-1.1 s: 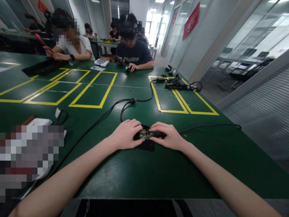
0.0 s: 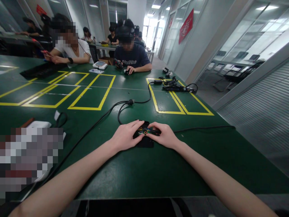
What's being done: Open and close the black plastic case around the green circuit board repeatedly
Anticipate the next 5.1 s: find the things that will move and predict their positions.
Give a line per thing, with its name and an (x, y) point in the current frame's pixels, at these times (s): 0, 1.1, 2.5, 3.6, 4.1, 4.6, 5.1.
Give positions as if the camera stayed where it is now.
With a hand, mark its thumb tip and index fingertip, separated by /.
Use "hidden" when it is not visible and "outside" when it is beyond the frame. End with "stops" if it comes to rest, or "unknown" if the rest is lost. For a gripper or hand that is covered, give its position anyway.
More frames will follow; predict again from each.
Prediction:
black plastic case base: (145, 143) (145, 143) (145, 143) (144, 138) stops
left hand: (142, 134)/(145, 123) (137, 124)/(136, 126) (135, 131)/(136, 134) (137, 133)/(134, 137) (139, 135)/(134, 137) (136, 127)/(136, 128) (136, 127)/(137, 128)
right hand: (146, 134)/(147, 130) (152, 128)/(151, 127) (153, 134)/(150, 133) (149, 139)/(154, 137) (149, 139)/(150, 137) (150, 128)/(147, 126) (149, 127)/(147, 127)

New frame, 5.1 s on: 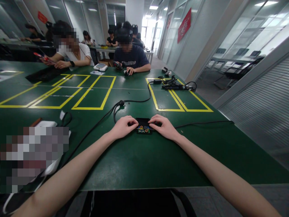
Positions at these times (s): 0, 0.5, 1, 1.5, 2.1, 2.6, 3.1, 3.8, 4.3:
black plastic case lid: (143, 122) (144, 122) (144, 121) (144, 122) (143, 126) (144, 128) stops
left hand: (137, 125)/(138, 126) (137, 125)/(139, 127) (137, 126)/(136, 124) (134, 126)/(134, 124) (132, 122)/(134, 123) (142, 137)/(141, 129) (142, 133)/(142, 128) (145, 136)/(143, 132) (146, 129)/(139, 134)
right hand: (149, 124)/(148, 125) (149, 125)/(150, 124) (151, 126)/(148, 118) (151, 126)/(148, 120) (152, 123)/(148, 121) (150, 125)/(147, 124) (147, 134)/(143, 128) (147, 136)/(146, 131) (148, 135)/(144, 128)

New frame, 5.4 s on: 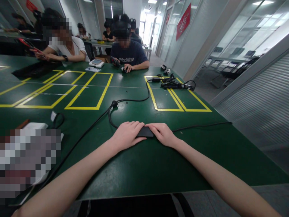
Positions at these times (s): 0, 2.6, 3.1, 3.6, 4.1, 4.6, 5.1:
green circuit board with black power cord: hidden (193, 110) (195, 107) (175, 119) (145, 137) (145, 133) (143, 135)
black plastic case lid: (145, 131) (198, 106) (197, 106) (182, 111) (164, 117) (140, 125) (142, 117)
black plastic case base: (145, 136) (193, 113) (191, 111) (173, 121) (139, 140) (146, 144) (146, 144)
left hand: (145, 138)/(142, 128) (146, 142)/(149, 137) (146, 141)/(149, 136) (146, 142)/(150, 137) (147, 141)/(146, 129) (142, 139)/(146, 123) (138, 132)/(143, 122)
right hand: (149, 126)/(143, 129) (198, 107)/(198, 106) (193, 108)/(211, 101) unknown

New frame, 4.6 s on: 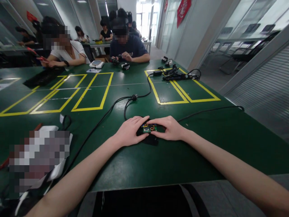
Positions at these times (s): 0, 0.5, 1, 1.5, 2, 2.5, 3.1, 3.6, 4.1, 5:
green circuit board with black power cord: (149, 128) (147, 130) (145, 127) (144, 124) (145, 123) (146, 129) (145, 127) stops
black plastic case lid: (144, 121) (145, 113) (143, 117) stops
black plastic case base: (150, 140) (150, 140) (150, 140) (150, 140) (150, 140) (150, 140) (146, 131) stops
left hand: (147, 135)/(150, 118) (142, 127)/(147, 117) (140, 126)/(140, 123) (140, 122)/(141, 120) (135, 124)/(137, 124) (136, 131)/(138, 130) (135, 129)/(137, 129) (136, 129)/(135, 130) (135, 129)/(136, 130) (136, 128)/(138, 119)
right hand: (151, 132)/(146, 126) (149, 136)/(143, 120) (149, 131)/(141, 122) (149, 124)/(146, 120) (155, 122)/(154, 123) (156, 128)/(155, 129) (154, 126)/(152, 127) (154, 126)/(151, 126) (152, 130)/(152, 128) (150, 121)/(150, 118)

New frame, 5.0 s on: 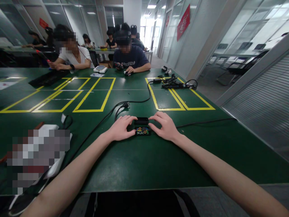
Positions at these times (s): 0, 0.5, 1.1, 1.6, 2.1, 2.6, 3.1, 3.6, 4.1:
black plastic case lid: (142, 121) (143, 123) (144, 124) (143, 125) (142, 128) stops
left hand: (134, 131)/(137, 123) (135, 131)/(139, 129) (135, 131)/(139, 129) (135, 131)/(137, 132) (139, 137)/(133, 129) (140, 137)/(135, 130) (140, 137)/(142, 127) (141, 134)/(144, 128) (142, 134)/(143, 127)
right hand: (149, 125)/(148, 122) (148, 125)/(149, 122) (149, 126)/(151, 122) (149, 126)/(151, 127) (149, 133)/(149, 129) (150, 137)/(150, 131) (149, 135)/(149, 132) (148, 137)/(147, 131) (147, 134)/(146, 129)

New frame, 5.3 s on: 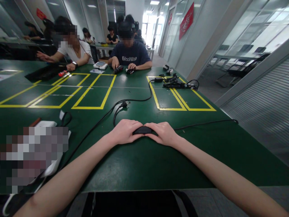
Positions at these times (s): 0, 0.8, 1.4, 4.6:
black plastic case lid: (143, 130) (145, 129) (144, 128) (198, 106)
black plastic case base: (143, 133) (145, 133) (146, 134) (192, 106)
left hand: (143, 134)/(141, 130) (143, 135)/(146, 127) (146, 130)/(144, 132) (147, 137)/(148, 135)
right hand: (145, 135)/(143, 127) (147, 133)/(144, 127) (148, 135)/(145, 129) (193, 108)/(196, 104)

